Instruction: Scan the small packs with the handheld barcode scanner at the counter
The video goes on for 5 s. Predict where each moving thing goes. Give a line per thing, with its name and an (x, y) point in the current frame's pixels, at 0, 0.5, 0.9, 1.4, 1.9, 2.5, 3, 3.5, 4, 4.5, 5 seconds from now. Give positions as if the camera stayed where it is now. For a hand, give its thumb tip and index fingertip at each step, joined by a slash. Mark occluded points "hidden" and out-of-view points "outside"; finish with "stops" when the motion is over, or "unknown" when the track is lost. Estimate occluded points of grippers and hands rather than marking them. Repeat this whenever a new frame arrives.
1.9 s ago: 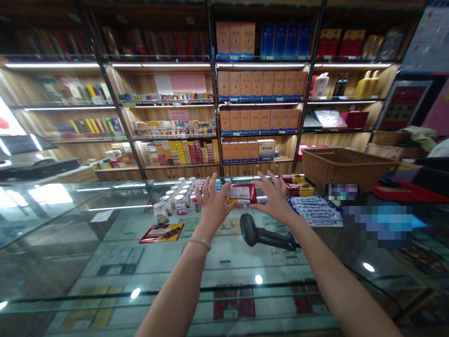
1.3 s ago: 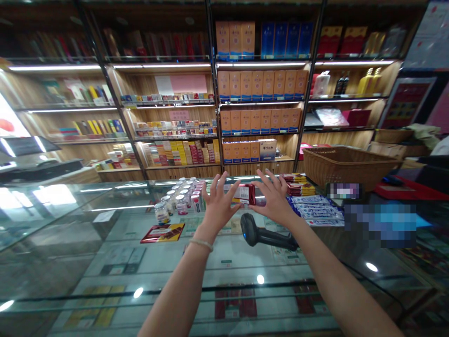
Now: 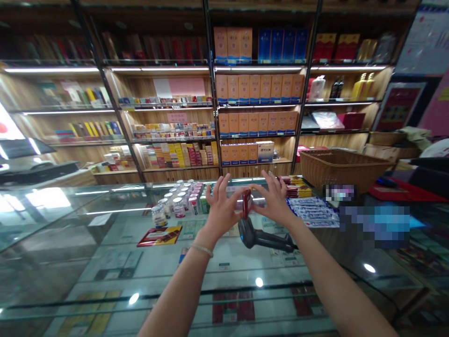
red and yellow snack pack: (246, 204) (247, 194) (245, 194) (221, 193) (182, 208) (159, 231) (163, 239) (163, 240) (162, 241) (160, 242) (159, 234)
left hand: (248, 209)/(245, 190) (240, 207)/(233, 181) (234, 204)/(231, 183) (208, 204)/(204, 181) (167, 220)/(164, 195) (143, 244)/(144, 221) (149, 251)/(150, 230) (150, 252)/(150, 230) (147, 249)/(150, 236) (146, 249)/(151, 237) (144, 243)/(148, 222)
right hand: (252, 204)/(252, 187) (257, 200)/(259, 184) (257, 200)/(259, 185) (234, 201)/(237, 183) (193, 217)/(199, 198) (167, 240)/(176, 219) (169, 247)/(178, 230) (168, 251)/(177, 230) (170, 250)/(177, 236) (170, 250)/(175, 237) (164, 251)/(166, 223)

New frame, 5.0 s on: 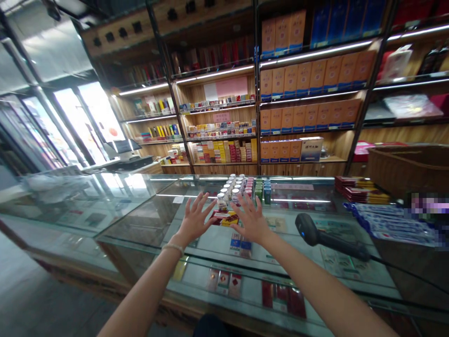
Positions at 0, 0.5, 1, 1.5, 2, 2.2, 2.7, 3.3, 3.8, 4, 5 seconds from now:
left hand: (214, 217)/(216, 201) (217, 206)/(218, 191) (233, 200)/(234, 184) (266, 193)/(264, 177) (300, 187)/(295, 171) (312, 185)/(306, 170) (344, 177)/(337, 162) (360, 178)/(350, 163) (356, 182)/(345, 168) (357, 184)/(344, 171) (355, 187)/(344, 185)
right hand: (230, 226)/(230, 204) (234, 215)/(234, 193) (256, 208)/(255, 187) (292, 202)/(290, 180) (334, 192)/(333, 172) (348, 187)/(349, 167) (380, 177)/(384, 160) (379, 179)/(386, 162) (380, 187)/(386, 174) (378, 187)/(383, 178) (378, 190)/(381, 189)

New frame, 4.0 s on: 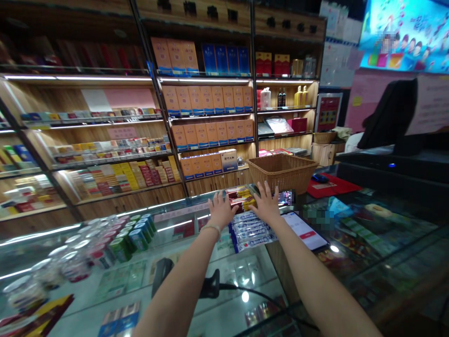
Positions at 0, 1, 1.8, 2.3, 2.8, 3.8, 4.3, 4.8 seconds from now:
red and yellow snack pack: (241, 195) (239, 195) (224, 193) (196, 196) (174, 211) (176, 221) (170, 229) (163, 232)
left hand: (236, 206)/(228, 194) (236, 209)/(230, 208) (212, 205)/(208, 197) (175, 211)/(173, 203) (152, 232)/(149, 220) (153, 243)/(142, 223) (167, 247)/(156, 227) (154, 247)/(145, 226)
right hand: (250, 204)/(254, 194) (252, 206)/(254, 205) (237, 198)/(238, 194) (210, 203)/(211, 198) (188, 218)/(190, 211) (188, 223)/(192, 225) (171, 235)/(176, 238) (170, 243)/(161, 236)

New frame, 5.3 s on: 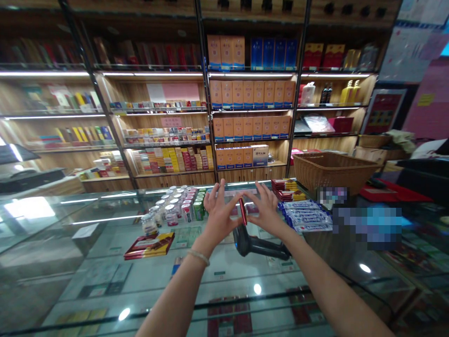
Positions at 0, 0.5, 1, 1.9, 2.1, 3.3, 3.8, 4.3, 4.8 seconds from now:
red and yellow snack pack: (243, 211) (241, 203) (242, 203) (234, 198) (234, 198) (230, 200) stops
black handheld barcode scanner: (256, 245) (256, 245) (256, 245) (256, 245) (256, 243) (258, 228) (258, 227) (256, 231) (253, 240)
left hand: (243, 217)/(241, 196) (241, 215)/(224, 182) (234, 213)/(229, 190) (226, 210)/(223, 192) (226, 210)/(222, 192) (222, 211)/(219, 193) stops
right hand: (247, 216)/(243, 195) (250, 211)/(250, 194) (253, 208)/(253, 193) (252, 259)/(252, 226) (256, 252)/(254, 238) (262, 239)/(257, 228) (262, 240)/(257, 228) (260, 242)/(255, 231) (253, 246)/(252, 235)

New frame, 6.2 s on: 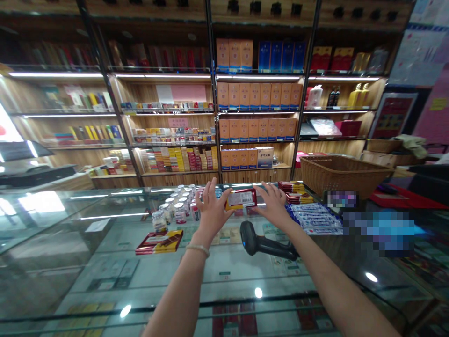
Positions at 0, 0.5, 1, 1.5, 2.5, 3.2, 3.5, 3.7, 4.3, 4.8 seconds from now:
red and yellow snack pack: (241, 198) (244, 201) (249, 201) (246, 202) (251, 198) (244, 198) (222, 205) (195, 214) (152, 238) (152, 247)
left hand: (233, 211)/(231, 192) (232, 209)/(232, 190) (246, 205)/(241, 200) (245, 205)/(243, 208) (241, 206)/(232, 185) (227, 209)/(227, 189) (204, 216)/(208, 194) (180, 223)/(183, 201) (139, 249)/(147, 224) (142, 256)/(149, 233)
right hand: (256, 206)/(254, 188) (252, 212)/(254, 193) (250, 210)/(253, 192) (245, 212)/(245, 195) (259, 205)/(262, 190) (253, 206)/(255, 189) (234, 212)/(236, 193) (211, 223)/(214, 202) (168, 248)/(176, 224) (166, 252)/(174, 231)

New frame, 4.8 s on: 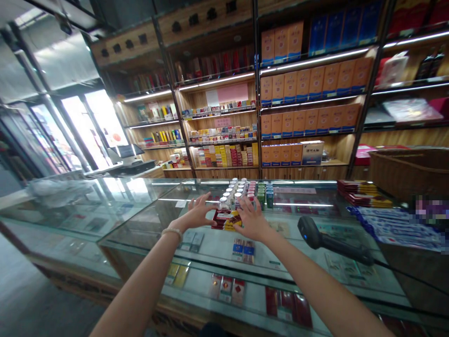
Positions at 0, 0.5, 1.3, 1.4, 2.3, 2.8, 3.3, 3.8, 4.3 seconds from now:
left hand: (215, 225)/(217, 210) (218, 228)/(217, 212) (219, 225)/(211, 223) (219, 226)/(212, 223) (220, 227)/(216, 205) (232, 207)/(229, 188) (267, 197)/(262, 180) (306, 192)/(299, 175) (336, 185)/(325, 173)
right hand: (233, 225)/(236, 210) (232, 227)/(236, 208) (234, 228)/(241, 218) (234, 228)/(242, 219) (232, 227)/(236, 202) (245, 212)/(247, 188) (285, 205)/(283, 181) (328, 199)/(328, 177) (368, 189)/(371, 171)

